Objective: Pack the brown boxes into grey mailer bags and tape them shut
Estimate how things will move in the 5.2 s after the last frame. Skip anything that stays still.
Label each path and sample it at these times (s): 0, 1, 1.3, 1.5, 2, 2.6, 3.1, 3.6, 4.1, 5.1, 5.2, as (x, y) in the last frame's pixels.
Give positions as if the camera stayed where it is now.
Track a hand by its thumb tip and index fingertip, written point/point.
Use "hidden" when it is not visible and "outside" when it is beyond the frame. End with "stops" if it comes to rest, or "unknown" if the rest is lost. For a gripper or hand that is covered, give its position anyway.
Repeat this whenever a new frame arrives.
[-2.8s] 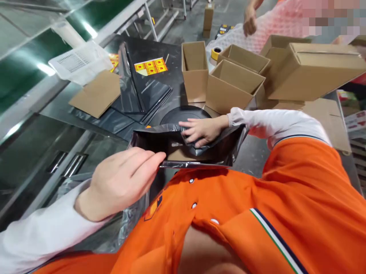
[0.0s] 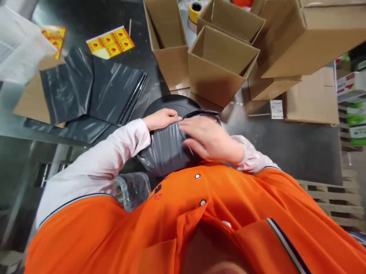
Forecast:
grey mailer bag with box inside: (174, 145) (188, 136) (187, 136) (188, 137) (186, 139) (184, 137) (183, 138) (181, 138) (175, 145) (177, 148) (177, 147)
left hand: (183, 120)/(172, 122) (214, 106)/(208, 100) (218, 98)/(211, 102) (208, 108)/(211, 106) unknown
right hand: (190, 136)/(187, 122) (166, 161)/(159, 137) stops

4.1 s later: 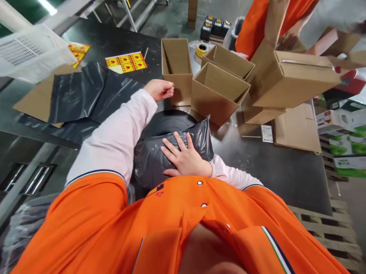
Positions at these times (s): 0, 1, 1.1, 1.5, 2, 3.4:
left hand: (173, 86)/(174, 85) (202, 127)/(206, 129) (203, 127)/(205, 128) (203, 110)/(202, 112) (209, 129)/(212, 123) (210, 127)/(208, 121)

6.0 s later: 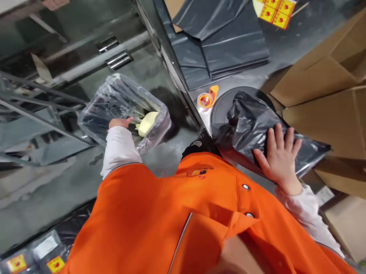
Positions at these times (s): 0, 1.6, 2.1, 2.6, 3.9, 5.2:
grey mailer bag with box inside: (266, 135) hidden (269, 149) (261, 140) (284, 186) (286, 196)
orange tape dispenser: (208, 99) (208, 99) (208, 99) (213, 96) (228, 109) (228, 109)

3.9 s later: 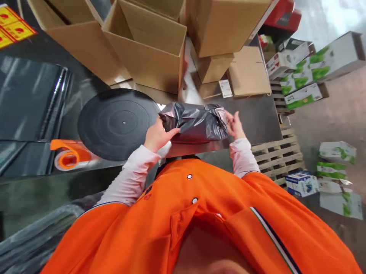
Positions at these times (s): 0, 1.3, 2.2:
grey mailer bag with box inside: (194, 123) (204, 125) (203, 129)
left hand: (177, 129)/(167, 120) (168, 120)/(171, 121) (189, 124)/(182, 128)
right hand: (235, 112)/(223, 105) (226, 115)/(228, 107) (215, 121)/(216, 124)

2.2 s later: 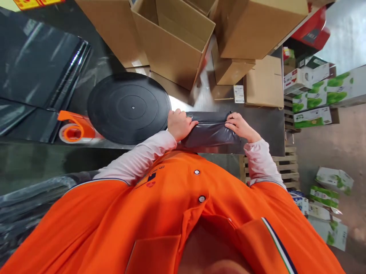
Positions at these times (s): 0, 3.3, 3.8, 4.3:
grey mailer bag with box inside: (209, 129) hidden (205, 114) (199, 120)
orange tape dispenser: (76, 129) (167, 123) (171, 122) (174, 123)
left hand: (197, 121)/(188, 124) (162, 122)/(166, 114) (162, 123)/(170, 117) (167, 122)/(172, 119)

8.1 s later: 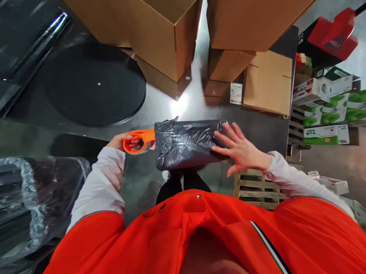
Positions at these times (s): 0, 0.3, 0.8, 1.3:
grey mailer bag with box inside: (192, 144) (192, 141) (163, 136) (157, 120)
orange tape dispenser: (136, 142) (129, 165) (144, 130) (162, 185)
right hand: (222, 166)/(213, 144) (205, 163)/(200, 149) (171, 177)/(157, 156) (131, 142)/(131, 120)

